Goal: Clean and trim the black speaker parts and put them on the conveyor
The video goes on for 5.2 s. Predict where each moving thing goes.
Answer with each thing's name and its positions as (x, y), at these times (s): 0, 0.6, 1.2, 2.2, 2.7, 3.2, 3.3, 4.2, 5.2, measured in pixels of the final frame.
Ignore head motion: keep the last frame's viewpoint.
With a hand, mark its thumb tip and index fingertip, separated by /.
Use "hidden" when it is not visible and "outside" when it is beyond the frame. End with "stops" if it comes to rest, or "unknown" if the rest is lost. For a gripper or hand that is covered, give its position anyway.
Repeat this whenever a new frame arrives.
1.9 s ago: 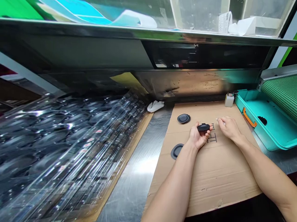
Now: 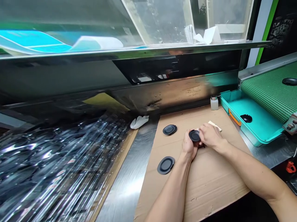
black round speaker part: (194, 136) (186, 135) (189, 132) (187, 132) (194, 132) (194, 136) (194, 135) (162, 164) (162, 164)
small white cloth: (198, 130) (207, 128) (208, 128) (206, 130) (208, 128) (207, 128) (208, 128) (208, 127) (197, 146)
left hand: (192, 130)/(196, 131) (186, 133)/(189, 130) (185, 129)/(191, 127) (179, 129)/(190, 127) (203, 133)/(185, 120) (199, 130)/(200, 135) (200, 132)/(198, 134) (165, 171)/(167, 150) (180, 153)/(175, 141)
right hand: (201, 131)/(201, 133) (206, 128)/(204, 128) (206, 127)/(205, 127) (205, 128)/(205, 130) (206, 128)/(206, 129) (207, 128)/(206, 129) (207, 127)/(206, 129) (208, 128)/(207, 129) (198, 148)/(196, 145)

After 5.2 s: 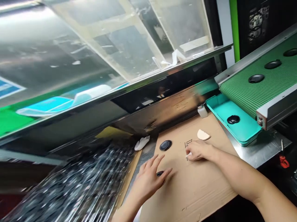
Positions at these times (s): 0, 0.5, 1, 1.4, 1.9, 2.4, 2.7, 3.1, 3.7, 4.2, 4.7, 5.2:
black round speaker part: (256, 78) (257, 81) (199, 114) (176, 140) (188, 139) (189, 138) (190, 139) (191, 140) (188, 143) (187, 142) (187, 139) (189, 140)
small white cloth: (188, 155) (189, 150) (189, 145) (189, 141) (200, 103) (194, 105) (188, 135) (192, 137) hidden hidden (185, 146) (186, 143)
left hand: (171, 165)/(167, 154) (256, 74)/(248, 76) (200, 110)/(201, 109) (174, 139)/(175, 136) (176, 137)/(182, 132) (176, 137)/(184, 132) (178, 136)/(184, 135) (179, 136)/(186, 135) (180, 137)/(184, 137) (179, 137)/(184, 136) (178, 137)/(186, 134) (180, 137)/(185, 136)

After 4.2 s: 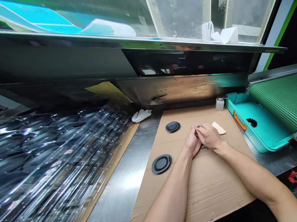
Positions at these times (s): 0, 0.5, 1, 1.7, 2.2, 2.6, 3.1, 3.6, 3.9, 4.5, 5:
small white cloth: hidden (200, 136) (201, 134) (202, 131) (204, 130) (205, 130) (200, 130) (202, 129) (212, 123) (214, 126) (200, 129)
left hand: (195, 125)/(202, 126) (193, 125)/(204, 124) (195, 125)/(202, 126) (196, 125)/(202, 125) (195, 125)/(201, 125) (194, 126)/(199, 125) (193, 127)/(200, 124) (192, 127)/(199, 124) (195, 127)/(202, 124) (189, 124)/(201, 125) (196, 126)/(203, 132)
right hand: (199, 129)/(197, 131) (198, 135)/(198, 137) (201, 128)/(200, 131) (205, 132)/(204, 134) (207, 127)/(207, 129) (204, 131)/(203, 132) (201, 133)/(201, 135) (204, 129)/(204, 131) (211, 122)/(210, 124) (207, 121)/(209, 120) (202, 130)/(200, 130)

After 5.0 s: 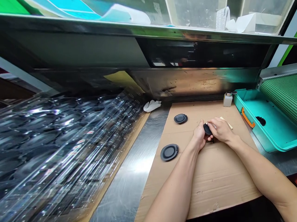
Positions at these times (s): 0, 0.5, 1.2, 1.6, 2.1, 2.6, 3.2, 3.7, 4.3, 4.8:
black round speaker part: (207, 129) (207, 130) (208, 130) (208, 129) (204, 129) (208, 130) (208, 132) (210, 131) (201, 124) (201, 124)
small white cloth: (207, 123) (212, 126) (215, 127) (217, 126) (219, 123) hidden hidden (216, 125) (242, 138) (242, 138)
cream half-round sponge: (226, 123) (226, 123) (226, 123) (226, 123) (226, 123) (226, 123) (226, 123) (225, 123) (222, 124) (202, 123)
left hand: (203, 120)/(210, 126) (205, 120)/(210, 127) (206, 122)/(211, 128) (207, 122)/(211, 128) (200, 123)/(210, 125) (206, 123)/(212, 126) (206, 123)/(213, 127) (205, 123)/(215, 125) (194, 119)/(206, 119) (199, 119)/(206, 117)
right hand: (209, 124)/(207, 125) (209, 125)/(209, 127) (210, 126)/(210, 128) (210, 126)/(209, 128) (212, 122)/(209, 123) (209, 125)/(207, 127) (209, 127)/(210, 130) (213, 124)/(212, 127) (219, 119)/(223, 121) (202, 130)/(201, 125)

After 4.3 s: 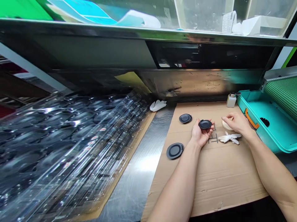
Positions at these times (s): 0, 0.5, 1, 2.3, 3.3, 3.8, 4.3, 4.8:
black round speaker part: (205, 125) (205, 124) (208, 125) (209, 125) (208, 129) (208, 128) (211, 127) (219, 125)
cream half-round sponge: (226, 125) (206, 123) (220, 118) (212, 119) (208, 126) (209, 124) (224, 120) (223, 119)
left hand: (199, 119)/(210, 119) (203, 119)/(211, 117) (203, 120)/(210, 118) (206, 121)/(213, 120) (206, 122)/(213, 120) (205, 122)/(212, 118) (205, 122)/(213, 120) (225, 130)/(214, 115)
right hand: (223, 120)/(227, 121) (207, 130)/(205, 125) (216, 122)/(219, 113) (212, 124)/(211, 121) (211, 124)/(213, 122) (210, 125)/(212, 123) (226, 118)/(226, 117) (226, 118)/(225, 116)

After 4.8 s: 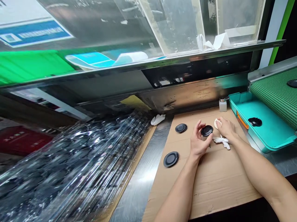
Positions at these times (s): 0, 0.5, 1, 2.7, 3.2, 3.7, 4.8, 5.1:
right hand: (218, 122)/(218, 120) (218, 122)/(218, 120) (217, 122)/(218, 120) (224, 135)/(226, 133) (292, 176)/(292, 171) outside outside outside

